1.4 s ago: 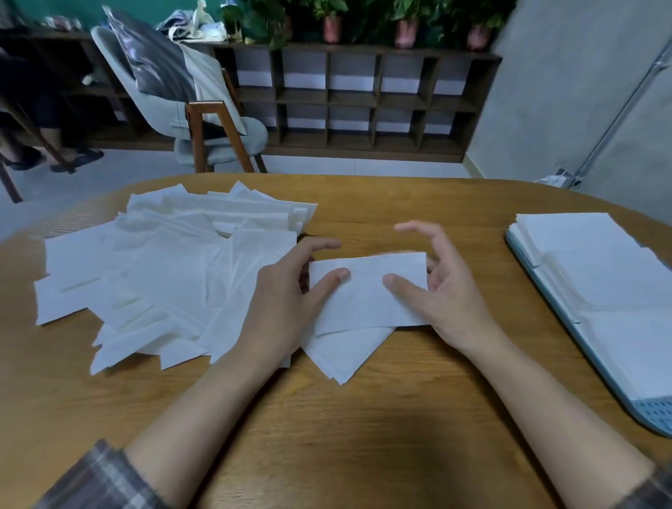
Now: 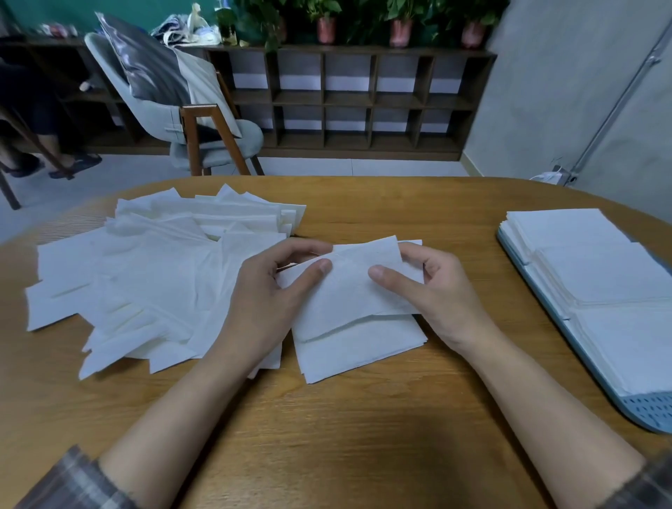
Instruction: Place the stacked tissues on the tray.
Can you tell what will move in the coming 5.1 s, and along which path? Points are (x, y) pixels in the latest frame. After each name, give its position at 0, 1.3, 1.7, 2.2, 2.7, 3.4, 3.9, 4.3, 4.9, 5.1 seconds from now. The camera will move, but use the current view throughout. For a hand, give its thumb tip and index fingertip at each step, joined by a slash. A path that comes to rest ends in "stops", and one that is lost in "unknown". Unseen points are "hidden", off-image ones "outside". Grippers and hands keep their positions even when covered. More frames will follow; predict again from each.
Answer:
neat stack of white tissues: (373, 278) (355, 293) (388, 270) (382, 273) (390, 266) (389, 266) (384, 259) (364, 296) (356, 296) (357, 292)
white tissue: (362, 346) (362, 346) (362, 346) (370, 334) (366, 340) (365, 351) (368, 335) (356, 311) (352, 300) (354, 298)
left hand: (325, 261)/(330, 253) (329, 264)/(323, 261) (372, 354)/(363, 320) (356, 340)/(354, 343) (358, 325)/(350, 312) (344, 320)/(345, 323) (345, 296)/(346, 298) (336, 279)/(335, 274) (329, 272)/(330, 263) (340, 277)/(331, 245)
right hand: (376, 269)/(368, 259) (372, 274)/(383, 223) (401, 264)/(390, 250) (397, 268)/(385, 253) (405, 246)/(390, 248) (402, 259)/(388, 248) (402, 244)/(385, 249) (368, 276)/(363, 262) (368, 282)/(371, 236) (376, 281)/(366, 280)

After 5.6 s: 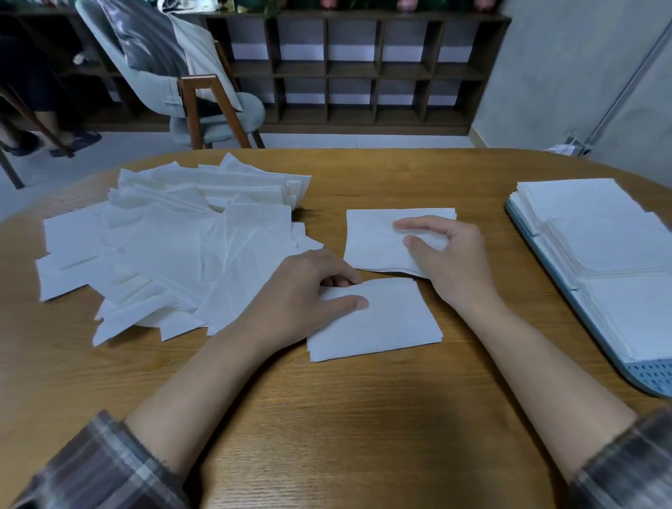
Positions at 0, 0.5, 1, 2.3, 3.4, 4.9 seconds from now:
neat stack of white tissues: (400, 242) (396, 243) (396, 241) (367, 261) (398, 239) (376, 249)
white tissue: (375, 319) (375, 320) (375, 320) (366, 260) hidden hidden
white tissue: hidden hidden hidden (373, 315) (373, 315) (366, 290)
left hand: (365, 302)/(362, 282) (362, 299)/(356, 295) (361, 299)/(361, 296) (335, 250)/(338, 243) (364, 281)/(350, 246) (347, 252)/(351, 255)
right hand: (413, 235)/(398, 224) (409, 238)/(393, 227) (411, 234)/(394, 223) (379, 243)/(380, 215) (412, 235)/(396, 220) (377, 246)/(372, 240)

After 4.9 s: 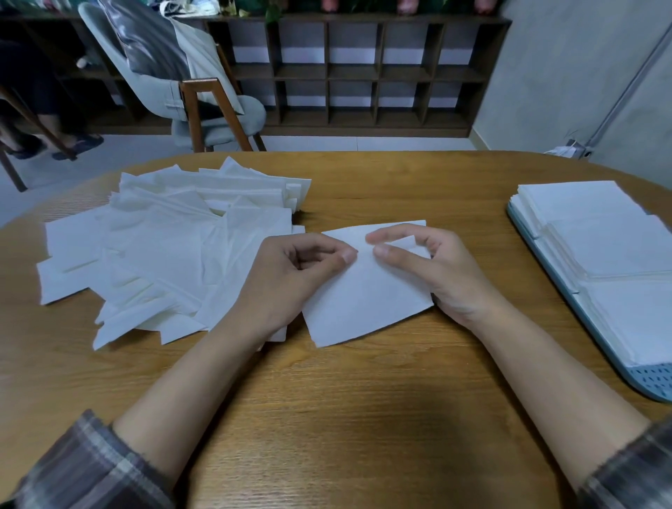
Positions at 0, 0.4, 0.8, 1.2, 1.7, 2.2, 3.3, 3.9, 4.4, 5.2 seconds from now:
neat stack of white tissues: (376, 252) (363, 274) (359, 279) (358, 269) (380, 255) (417, 238) (423, 228) (437, 217) (381, 258) (369, 274)
messy pile of white tissues: (177, 248) (177, 248) (177, 248) (177, 248) (176, 249) (218, 252) (246, 242) stops
white tissue: (365, 294) (358, 285) (357, 279) (358, 269) hidden hidden hidden hidden hidden hidden
white tissue: hidden hidden hidden hidden hidden hidden (346, 282) (351, 283) (364, 287) (366, 277)
left hand: (347, 255)/(350, 258) (339, 248)/(338, 245) (338, 249)/(338, 246) (334, 247)/(338, 236) (297, 272)/(284, 247) (347, 299)/(332, 274) (330, 261)/(330, 261) (333, 253)/(337, 255) (361, 254)/(353, 237) (345, 249)/(343, 235)
right hand: (377, 249)/(372, 243) (371, 252)/(367, 222) (371, 247)/(370, 203) (378, 246)/(380, 202) (395, 255)/(380, 243) (431, 237)/(417, 220) (441, 230)/(423, 214) (453, 220)/(436, 202) (389, 250)/(379, 248) (382, 262)/(388, 197)

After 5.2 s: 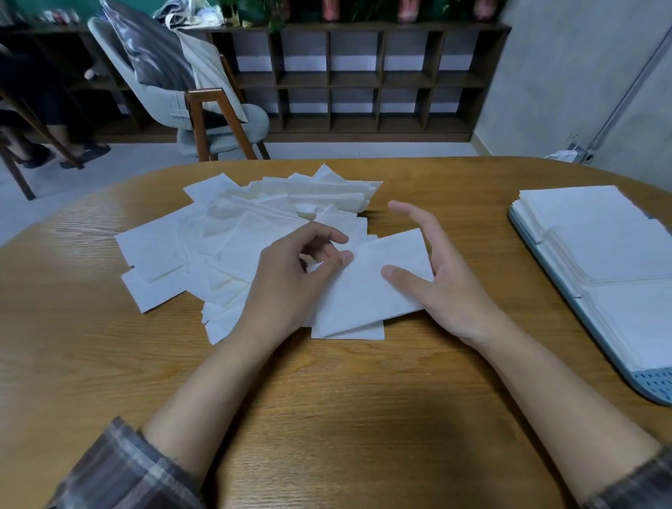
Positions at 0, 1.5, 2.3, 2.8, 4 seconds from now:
neat stack of white tissues: (373, 280) (417, 236) (376, 265) (377, 269) (416, 237)
white tissue: (355, 331) (403, 313) (374, 264) (377, 269) hidden
left hand: (350, 256)/(347, 242) (389, 333)/(389, 331) (348, 258)/(357, 259) (347, 264)/(357, 258) (368, 305)/(364, 260)
right hand: (386, 268)/(391, 205) (432, 241)/(417, 222) (393, 263)/(394, 209) (388, 260)/(400, 195) (427, 239)/(420, 217)

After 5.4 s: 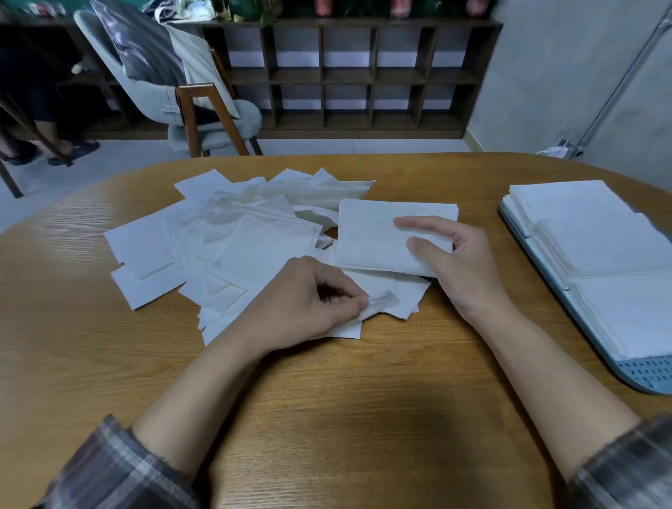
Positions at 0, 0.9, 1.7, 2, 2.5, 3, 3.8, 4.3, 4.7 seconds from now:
neat stack of white tissues: (395, 238) (403, 237) (369, 279) (365, 280) (369, 268) (366, 255) (399, 244) (397, 241) (398, 249)
white tissue: (373, 296) (361, 268) (359, 273) (361, 277) (369, 268) (366, 255) hidden hidden hidden
white tissue: hidden hidden hidden hidden hidden (387, 305) (395, 291) (389, 275) (395, 287)
left hand: (363, 301)/(366, 306) (338, 233)/(345, 243) (344, 255)/(346, 247) (347, 258)/(352, 249) (342, 252)/(345, 243) (347, 253)/(328, 191) (390, 297)/(389, 295) (374, 264)/(376, 250) (386, 275)/(382, 239)
right hand: (413, 241)/(398, 221) (398, 236)/(379, 241) (388, 256)/(372, 240) (373, 266)/(372, 215) (383, 255)/(392, 187) (386, 258)/(372, 236) (416, 245)/(399, 229) (413, 279)/(389, 255) (393, 266)/(393, 261)

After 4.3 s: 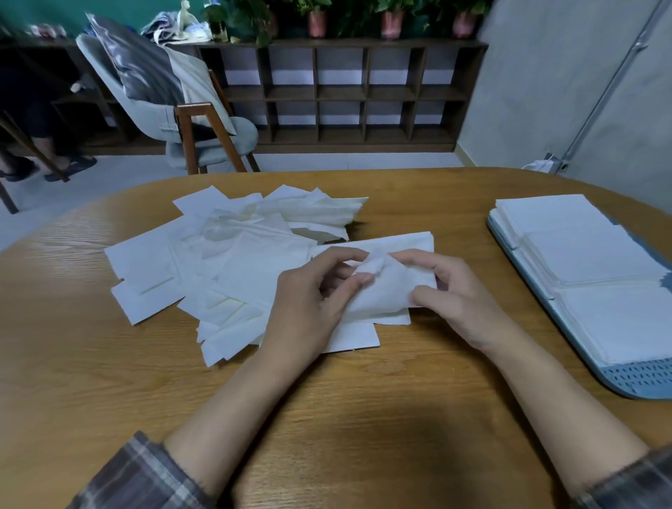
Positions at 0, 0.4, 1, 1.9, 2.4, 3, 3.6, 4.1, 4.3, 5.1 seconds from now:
neat stack of white tissues: (388, 255) (389, 262) (372, 287) (384, 273) (386, 268) (408, 253) (400, 252) (392, 259) (375, 279) (375, 278)
white tissue: (380, 288) (387, 299) (370, 283) (384, 273) hidden hidden hidden hidden hidden hidden
white tissue: hidden hidden hidden (390, 316) (390, 316) (374, 301) (381, 293) (380, 280) stops
left hand: (366, 277)/(368, 263) (378, 287)/(373, 253) (346, 267)/(354, 265) (346, 248)/(340, 218) (374, 297)/(358, 225) (360, 312)/(359, 312) (365, 288)/(365, 291) (347, 272)/(349, 259) (341, 266)/(353, 261) (372, 278)/(345, 218)
right hand: (404, 290)/(380, 268) (385, 279)/(385, 274) (389, 270)/(385, 241) (399, 263)/(421, 200) (398, 273)/(387, 255) (419, 257)/(406, 239) (414, 251)/(396, 244) (408, 252)/(400, 237) (389, 271)/(392, 221) (395, 264)/(407, 203)

